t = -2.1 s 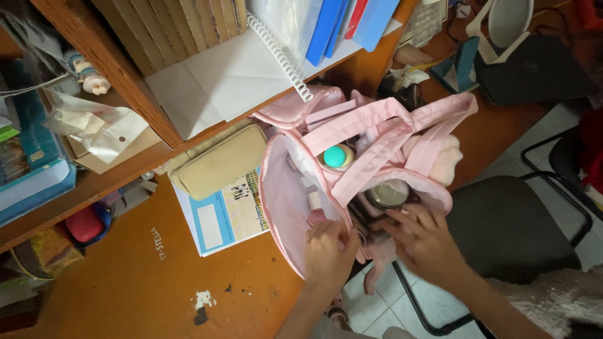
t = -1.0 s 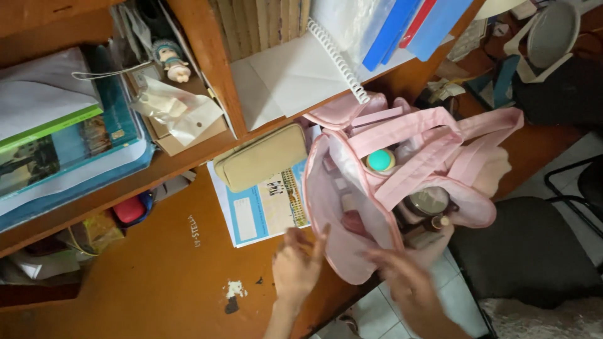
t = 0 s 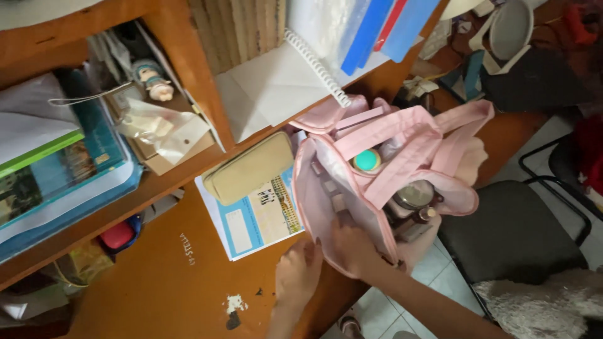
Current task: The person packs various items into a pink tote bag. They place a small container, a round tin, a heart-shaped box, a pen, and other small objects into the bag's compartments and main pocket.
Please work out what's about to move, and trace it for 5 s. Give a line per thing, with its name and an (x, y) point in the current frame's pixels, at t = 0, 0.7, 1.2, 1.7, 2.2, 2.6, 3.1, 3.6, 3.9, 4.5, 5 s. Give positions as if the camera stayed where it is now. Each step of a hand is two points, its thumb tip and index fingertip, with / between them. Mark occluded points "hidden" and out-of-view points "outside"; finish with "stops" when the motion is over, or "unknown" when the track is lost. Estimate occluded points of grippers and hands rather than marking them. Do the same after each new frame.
pink tote bag: (379, 186) (390, 177) (400, 171) (397, 174) (394, 173) (411, 166) (406, 168) (384, 177) (383, 177) (383, 181) (378, 181)
pink heart-shaped box: hidden (443, 225) (437, 214) (413, 209) (418, 157) (414, 175) (385, 198) (382, 180) hidden hidden hidden
left hand: (320, 244)/(313, 255) (388, 202)/(383, 165) (353, 180)/(355, 174) (335, 185)/(331, 173) (345, 177)/(341, 163) (338, 170)/(295, 152) (337, 175)/(282, 164) (380, 218)/(373, 225) (372, 219)/(367, 227) (376, 221)/(370, 225) (380, 217)/(376, 225)
right hand: (330, 238)/(337, 231) (464, 224)/(458, 214) (457, 215)/(451, 205) (417, 187)/(394, 180) (432, 141)/(409, 136) (428, 169)/(421, 162) (388, 206)/(393, 195) (383, 181)/(382, 180) (387, 190)/(385, 189) (392, 190)/(386, 190) (389, 199)/(382, 192)

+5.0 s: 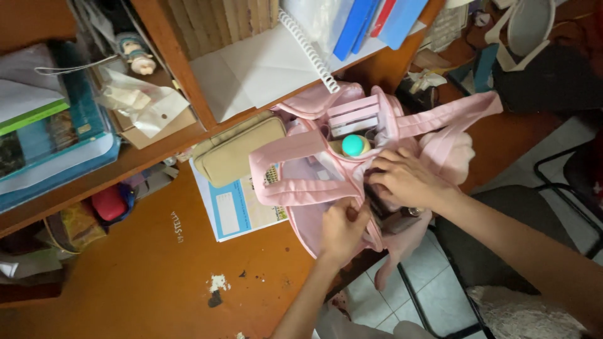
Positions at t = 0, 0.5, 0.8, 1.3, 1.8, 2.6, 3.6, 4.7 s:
left hand: (365, 208)/(361, 215) (359, 208)/(352, 217) (356, 206)/(348, 217) (358, 205)/(351, 208) (304, 177)/(310, 171) (304, 190)/(303, 206) (327, 177)/(326, 154) (263, 183)/(267, 161)
right hand: (378, 192)/(372, 184) (367, 179)/(370, 179) (371, 188)/(370, 187) (386, 172)/(368, 167) (385, 151)/(373, 154) (318, 237)/(311, 212) (407, 201)/(405, 198) (313, 189)/(317, 167)

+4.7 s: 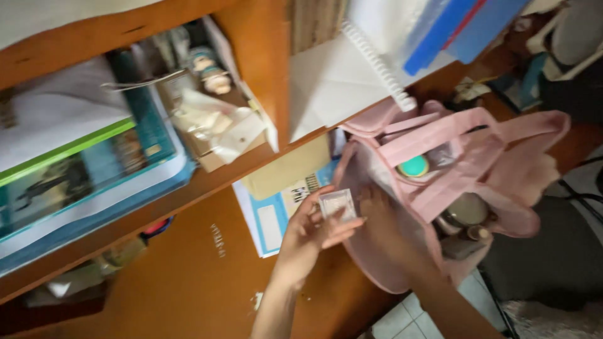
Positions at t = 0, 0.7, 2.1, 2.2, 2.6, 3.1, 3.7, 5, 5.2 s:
clear square makeup compact: (337, 206) (258, 259) (376, 281) (380, 284) (393, 288) (439, 315) (479, 313) (494, 250) (483, 239)
left hand: (336, 216)/(334, 189) (288, 289)/(238, 251) (345, 296)/(352, 259) (352, 303)/(356, 263) (370, 295)/(371, 255) (437, 331)/(408, 249) (488, 324)/(473, 299) (449, 239)/(453, 254) (446, 221)/(410, 217)
right hand: (360, 207)/(363, 184) (367, 197)/(368, 203) (414, 310)/(404, 307) (423, 311)/(405, 313) (413, 322)/(406, 314) (424, 333)/(419, 275) (481, 326)/(475, 303) (504, 261)/(518, 263) (489, 243)/(496, 245)

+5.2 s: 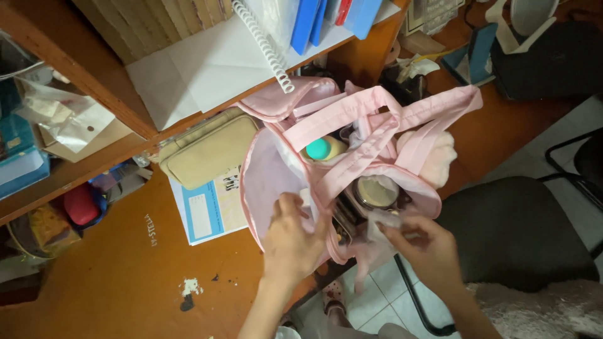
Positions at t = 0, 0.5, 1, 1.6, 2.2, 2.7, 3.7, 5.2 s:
clear square makeup compact: (383, 227) (354, 209) (357, 203) (397, 205) (374, 225) (386, 233) (367, 249) (365, 233)
left hand: (329, 209)/(301, 205) (317, 220)/(312, 219) (313, 218)/(310, 211) (350, 213)/(318, 174) (317, 172)/(299, 144) (366, 279)/(364, 246) (360, 268)/(366, 266) (345, 215)/(317, 190)
right hand: (388, 231)/(396, 233) (363, 207)/(360, 213) (358, 206)/(365, 208) (405, 208)/(409, 208) (376, 232)/(386, 229) (393, 239)/(393, 230) (371, 258)/(373, 244) (357, 242)/(373, 224)

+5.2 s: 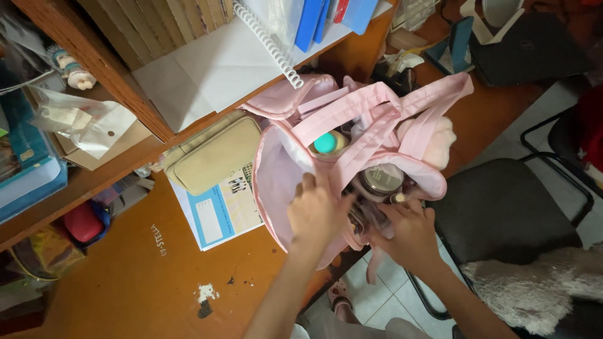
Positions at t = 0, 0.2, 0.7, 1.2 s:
clear square makeup compact: (374, 217) (370, 211) (361, 196) (359, 151)
left hand: (355, 201)/(326, 179) (337, 183)/(323, 184) (316, 185)/(313, 195) (316, 167)/(313, 184)
right hand: (367, 226)/(381, 207) (367, 223)/(382, 209) (364, 209)/(371, 187) (367, 162)/(365, 141)

